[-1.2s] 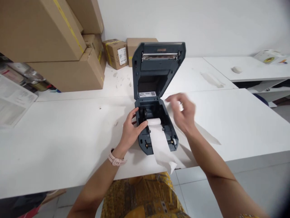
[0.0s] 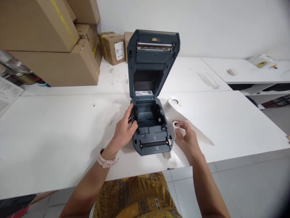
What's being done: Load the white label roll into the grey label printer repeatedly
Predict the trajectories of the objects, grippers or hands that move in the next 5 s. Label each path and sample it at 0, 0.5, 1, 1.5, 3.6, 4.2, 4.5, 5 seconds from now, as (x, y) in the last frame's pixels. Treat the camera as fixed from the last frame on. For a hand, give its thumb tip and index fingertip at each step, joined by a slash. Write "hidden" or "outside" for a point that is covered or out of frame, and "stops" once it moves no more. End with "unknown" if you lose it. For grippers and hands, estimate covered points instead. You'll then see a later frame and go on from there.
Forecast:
grey label printer: (150, 108) (150, 108) (150, 107) (146, 101) (148, 105) (152, 107) (156, 124) (152, 122)
large white label roll: (174, 105) (174, 105) (182, 98) (148, 116) (148, 115) (148, 115) hidden hidden
left hand: (138, 121)/(134, 105) (139, 121)/(135, 105) (139, 121)/(135, 104) (136, 122)/(131, 103) (147, 133)/(135, 112) (146, 138)/(131, 116) (139, 152)/(119, 126) (145, 142)/(127, 122)
right hand: (175, 130)/(176, 126) (185, 110)/(184, 96) (197, 88)/(176, 96) (150, 128)/(143, 113) (149, 173)/(142, 142) (194, 32)/(170, 37) (188, 138)/(168, 126) (171, 152)/(160, 135)

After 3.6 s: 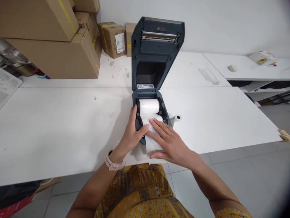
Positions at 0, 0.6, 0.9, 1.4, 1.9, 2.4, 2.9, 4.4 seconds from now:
grey label printer: (150, 97) (154, 98) (159, 113) (154, 113) (155, 115) (156, 116) (154, 114) (162, 109)
left hand: (149, 123)/(137, 104) (148, 128)/(133, 108) (142, 140)/(122, 116) (148, 132)/(130, 114) (147, 142)/(132, 124) (168, 159)/(157, 161) (138, 148)/(139, 150) (135, 130)/(136, 109)
right hand: (150, 160)/(145, 132) (201, 20)/(175, 25) (189, 125)/(170, 115) (172, 140)/(162, 126) (178, 137)/(167, 130) (177, 137)/(167, 131) (164, 134)/(158, 123) (195, 130)/(186, 99)

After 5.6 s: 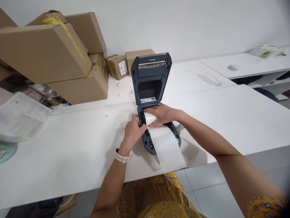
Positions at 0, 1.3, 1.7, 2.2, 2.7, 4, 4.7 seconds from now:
large white label roll: (150, 118) (203, 103) (189, 109) stops
small white paper roll: (184, 126) (184, 126) (184, 126) (183, 126) (154, 119) (154, 122) (154, 122)
right hand: (150, 126)/(143, 112) (205, 104)/(198, 91) (200, 107)/(199, 92) (181, 129)/(180, 122) (155, 121)/(151, 116) (163, 148)/(156, 139) (162, 149)/(156, 140)

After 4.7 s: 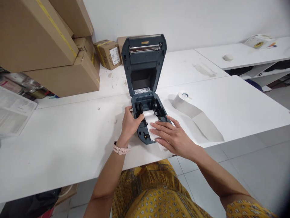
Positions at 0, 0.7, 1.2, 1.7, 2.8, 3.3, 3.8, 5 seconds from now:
grey label printer: (146, 98) (148, 98) (153, 106) (150, 115) (151, 117) (149, 114) (153, 114) (147, 99)
left hand: (142, 114)/(134, 108) (169, 156)/(164, 136) (156, 145)/(167, 141) (163, 152)/(170, 149) (169, 142)/(171, 149) (169, 144)/(169, 153) (130, 136)/(130, 122) (142, 113)/(133, 104)
right hand: (156, 139)/(150, 131) (177, 44)/(165, 38) (186, 85)/(168, 83) (175, 133)/(164, 127) (183, 133)/(164, 124) (167, 130)/(155, 124) (183, 124)/(172, 109) (150, 110)/(144, 112)

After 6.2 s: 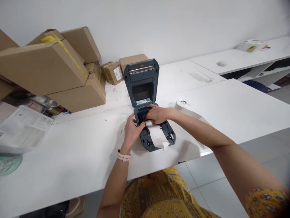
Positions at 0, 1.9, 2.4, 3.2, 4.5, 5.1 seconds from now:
grey label printer: (149, 109) (149, 109) (149, 109) (149, 107) hidden (154, 122)
large white label roll: (182, 106) hidden (148, 119) (150, 118) (150, 118) hidden
small white paper roll: (150, 122) (178, 122) stops

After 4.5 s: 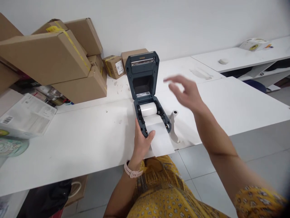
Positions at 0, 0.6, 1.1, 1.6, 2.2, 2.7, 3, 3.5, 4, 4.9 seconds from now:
grey label printer: hidden (151, 111) (151, 114) (152, 113) (152, 116) (149, 113) (152, 115) (152, 115) (153, 109) (148, 101)
right hand: (167, 86)/(159, 82) (167, 110)/(157, 103) (167, 128)/(158, 120) (169, 125)/(158, 120) (170, 123)/(158, 117) (152, 123)/(153, 123) (171, 118)/(165, 109) (171, 121)/(167, 111) (173, 109)/(166, 98) (148, 107)/(145, 98)

